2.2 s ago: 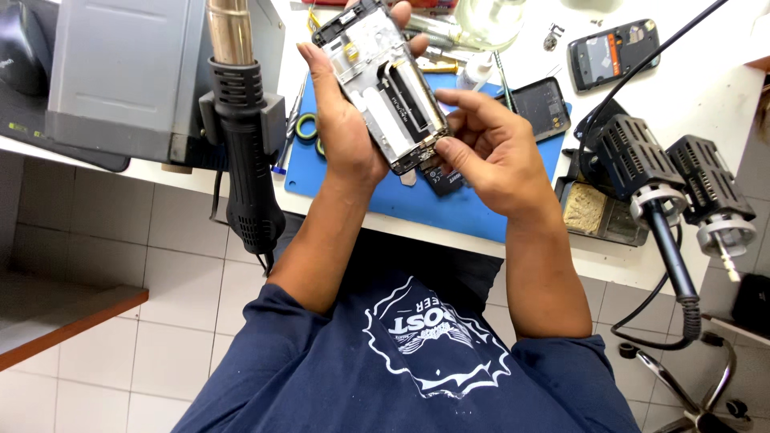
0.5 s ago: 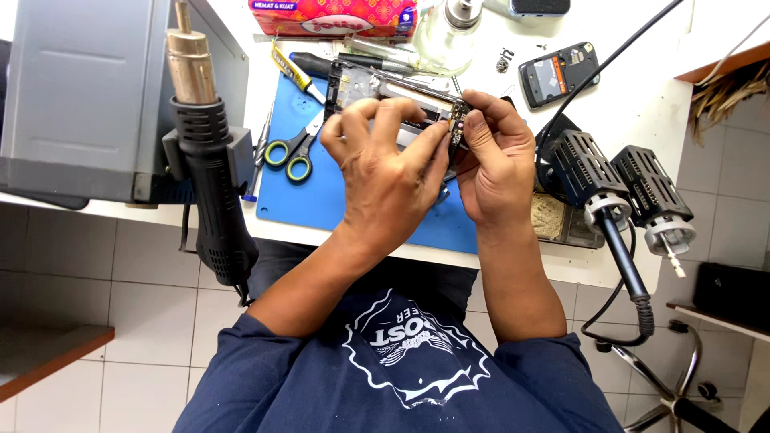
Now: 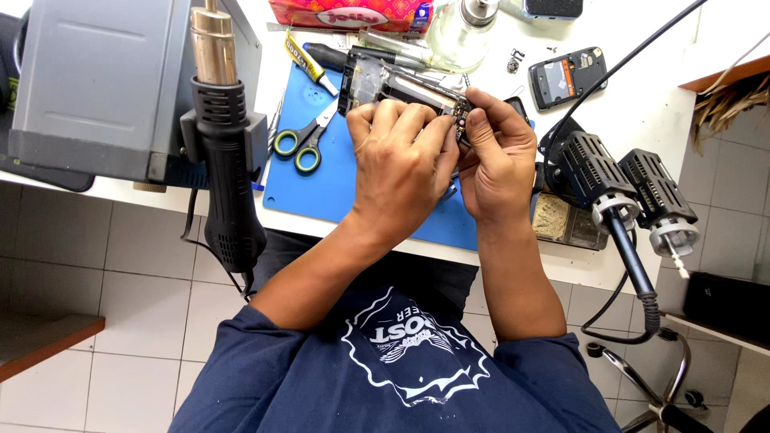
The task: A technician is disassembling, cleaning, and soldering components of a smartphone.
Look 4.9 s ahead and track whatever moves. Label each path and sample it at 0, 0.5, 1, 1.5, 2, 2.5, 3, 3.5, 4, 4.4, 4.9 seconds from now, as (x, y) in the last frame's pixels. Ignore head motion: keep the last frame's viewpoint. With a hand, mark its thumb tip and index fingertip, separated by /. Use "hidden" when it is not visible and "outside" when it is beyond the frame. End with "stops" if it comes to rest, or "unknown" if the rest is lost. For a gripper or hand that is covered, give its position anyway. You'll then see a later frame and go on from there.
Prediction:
opened smartphone chassis: (403, 94) (408, 91) (401, 98) (402, 90) (404, 92) (386, 86) (330, 76) (430, 93) (391, 79) (367, 65) (363, 67)
small narrow black circuit board: (462, 123) (461, 121) (461, 120) (463, 111) (461, 124) (440, 134) (378, 142) (449, 163) (422, 139) (402, 118) (399, 122)
green metal tweezers: (481, 108) (481, 108) (481, 108) (481, 108) (481, 108) (481, 108) (481, 108) (489, 117) (517, 107) (529, 121) (500, 125)
left hand: (448, 127)/(451, 124) (449, 129)/(452, 123) (443, 126)/(448, 116) (462, 125)/(450, 117) (455, 120)/(438, 113) (390, 100)/(387, 129) (330, 82)/(383, 73) (416, 93)/(473, 107) (373, 74)/(436, 78) (347, 55)/(412, 58) (347, 59)/(416, 65)
right hand: (476, 113)/(471, 96) (472, 111)/(471, 94) (476, 115)/(471, 99) (479, 114)/(476, 100) (477, 107)/(477, 91) (471, 116)/(469, 101) (508, 115)/(501, 105) (481, 130)/(493, 120) (524, 107)/(532, 106) (476, 116)/(495, 112) (457, 121)/(475, 117)

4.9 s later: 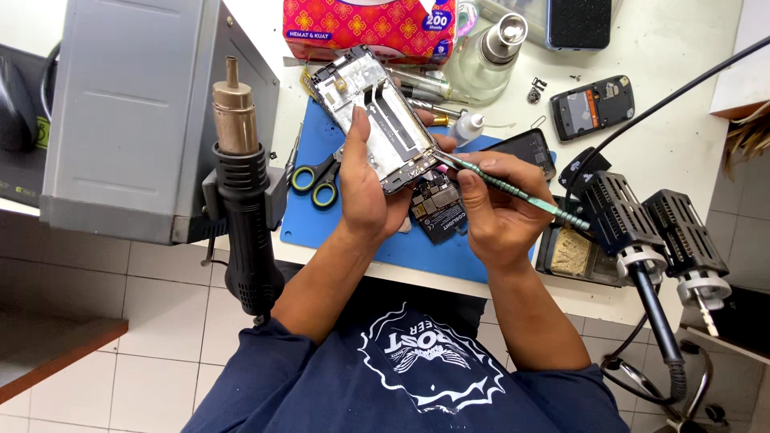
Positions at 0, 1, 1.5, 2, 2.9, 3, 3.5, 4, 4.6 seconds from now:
opened smartphone chassis: (374, 119) (372, 120) (370, 117) (368, 118) (372, 121) (373, 122) (375, 118) (353, 118) (347, 138)
small narrow black circuit board: (410, 172) (416, 173) (406, 168) (407, 172) (413, 163) (415, 164) (420, 160) (406, 167) (388, 184)
green metal tweezers: (513, 191) (509, 192) (501, 199) (489, 212) (460, 230) (457, 235) (464, 228) (500, 156) (460, 179)
left hand: (358, 113)/(428, 116) (386, 122)/(429, 107) (364, 110)/(398, 82) (331, 112)/(396, 84) (324, 117)/(422, 114) (325, 118)/(424, 116) (327, 117)/(427, 110) (344, 120)/(410, 105) (319, 134)/(398, 128)
right hand: (469, 173)/(488, 169) (478, 175)/(496, 172) (461, 185)/(474, 177) (445, 197)/(459, 189) (426, 199)/(434, 192) (425, 205)/(433, 198) (433, 200)/(440, 191) (464, 167)/(478, 154) (459, 199)/(480, 195)

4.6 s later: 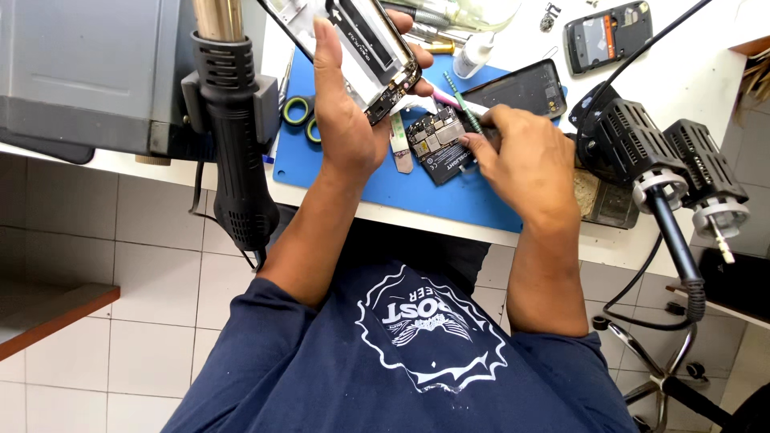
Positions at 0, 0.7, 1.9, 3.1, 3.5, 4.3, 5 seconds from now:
opened smartphone chassis: (349, 36) (344, 18) outside (360, 12) (366, 9) (325, 12) (332, 12)
small narrow black circuit board: (395, 95) (393, 89) (425, 49) (405, 70) (409, 70) (393, 66) (397, 63)
green metal tweezers: (467, 113) (458, 83) stops
flat metal pry tool with printed label: (399, 142) (391, 121) (511, 5) (455, 46) (467, 60) (428, 137) (443, 115)
left hand: (317, 26)/(406, 27) (288, 1)/(420, 14) outside (299, 16)/outside (310, 11)/outside (283, 35)/outside (282, 25)/outside
right hand: (465, 136)/(487, 132) (387, 133)/(409, 125) (446, 68)/(451, 63) (401, 102)/(402, 103) (400, 103)/(400, 112) (400, 112)/(399, 107) (402, 114)/(402, 107)

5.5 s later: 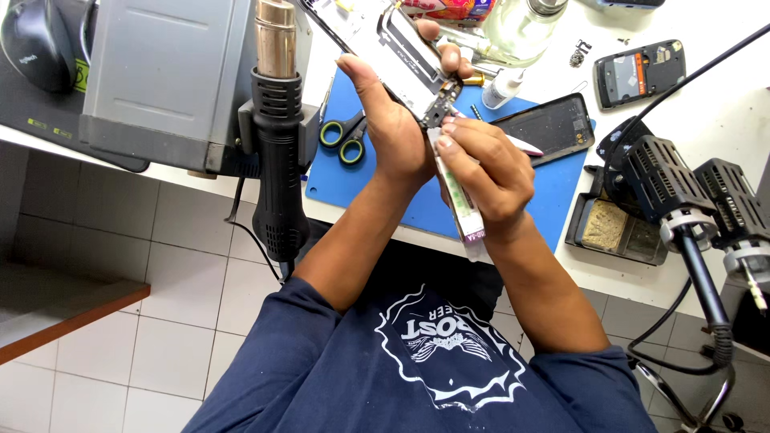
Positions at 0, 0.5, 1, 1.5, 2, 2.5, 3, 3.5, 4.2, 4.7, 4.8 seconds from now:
opened smartphone chassis: (385, 51) (388, 51) (397, 55) (398, 46) (414, 48) (412, 49) (405, 48) (419, 46) (409, 47) stops
small narrow black circuit board: (443, 102) (454, 103) (463, 109) (439, 118) (444, 120) (446, 121) (437, 121) stops
flat metal pry tool with printed label: (456, 192) (459, 199) (463, 208) (503, 183) (482, 180) (470, 180) (502, 170) (499, 170) (551, 147) (489, 180) (497, 175)
left hand: (338, 63)/(434, 36) (345, 73)/(438, 35) (358, 69)/(447, 46) (346, 47)/(451, 27) (361, 38)/(473, 43) (364, 48)/(473, 47) (363, 45)/(466, 47) (375, 39)/(476, 51) (361, 41)/(455, 19) (357, 47)/(453, 26) (359, 45)/(456, 27)
right hand: (439, 150)/(440, 145) (452, 151)/(448, 148) (447, 155)/(450, 154) (465, 136)/(475, 132) (460, 136)/(451, 132) (459, 130)/(455, 132) (464, 124)/(468, 123) (468, 126)/(463, 123) (497, 116)/(503, 100) (465, 130)/(455, 126) (474, 121)/(465, 112)

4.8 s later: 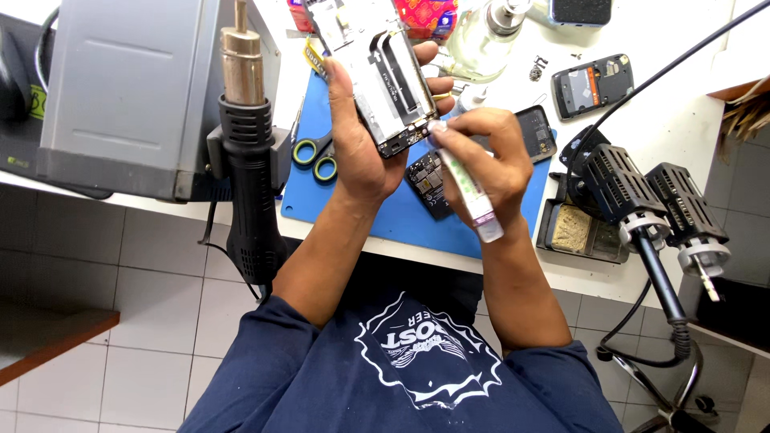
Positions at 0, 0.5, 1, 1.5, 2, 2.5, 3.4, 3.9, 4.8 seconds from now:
opened smartphone chassis: (374, 69) (371, 65) (386, 69) (390, 66) (388, 67) (390, 71) (350, 106) (351, 125) (355, 131)
small narrow black circuit board: (410, 137) (407, 130) (411, 137) (414, 137) (418, 137) (473, 106) (497, 95) (471, 95) (405, 126)
flat metal pry tool with printed label: (468, 186) (477, 186) (460, 189) (461, 192) (496, 181) (545, 137) (570, 148) (543, 138) (482, 137)
left hand: (329, 65)/(422, 46) (325, 60)/(414, 47) (345, 59)/(434, 64) (351, 56)/(439, 70) (345, 58)/(440, 72) (349, 58)/(432, 59) (332, 105)/(343, 77) (363, 139)/(293, 86) (413, 133)/(412, 111)
right hand: (443, 136)/(435, 128) (441, 138)/(437, 131) (423, 136)/(421, 129) (426, 139)/(422, 134) (453, 133)/(452, 129) (485, 113)/(487, 113) (508, 104)/(503, 115) (481, 100)/(480, 110) (420, 134)/(424, 145)

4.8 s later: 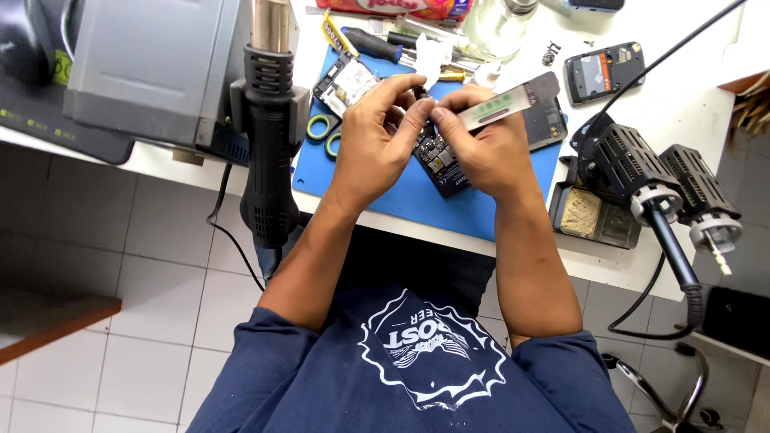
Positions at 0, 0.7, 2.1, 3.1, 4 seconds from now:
small narrow black circuit board: (421, 99) (391, 85) (413, 74) (421, 80) (406, 62)
flat metal pry tool with printed label: (498, 107) (500, 113) hidden (433, 113) (433, 113)
pink and white toothbrush: (461, 117) (461, 117) (461, 117) (481, 132) (511, 109)
left hand: (430, 103)/(429, 82) (389, 83)/(388, 66) (385, 79)/(384, 61) (396, 84)/(399, 78) (390, 77)/(391, 80)
right hand: (435, 109)/(439, 121) (478, 113)/(491, 116) (416, 101)/(424, 81) (486, 146)/(488, 133) (510, 119)/(503, 108)

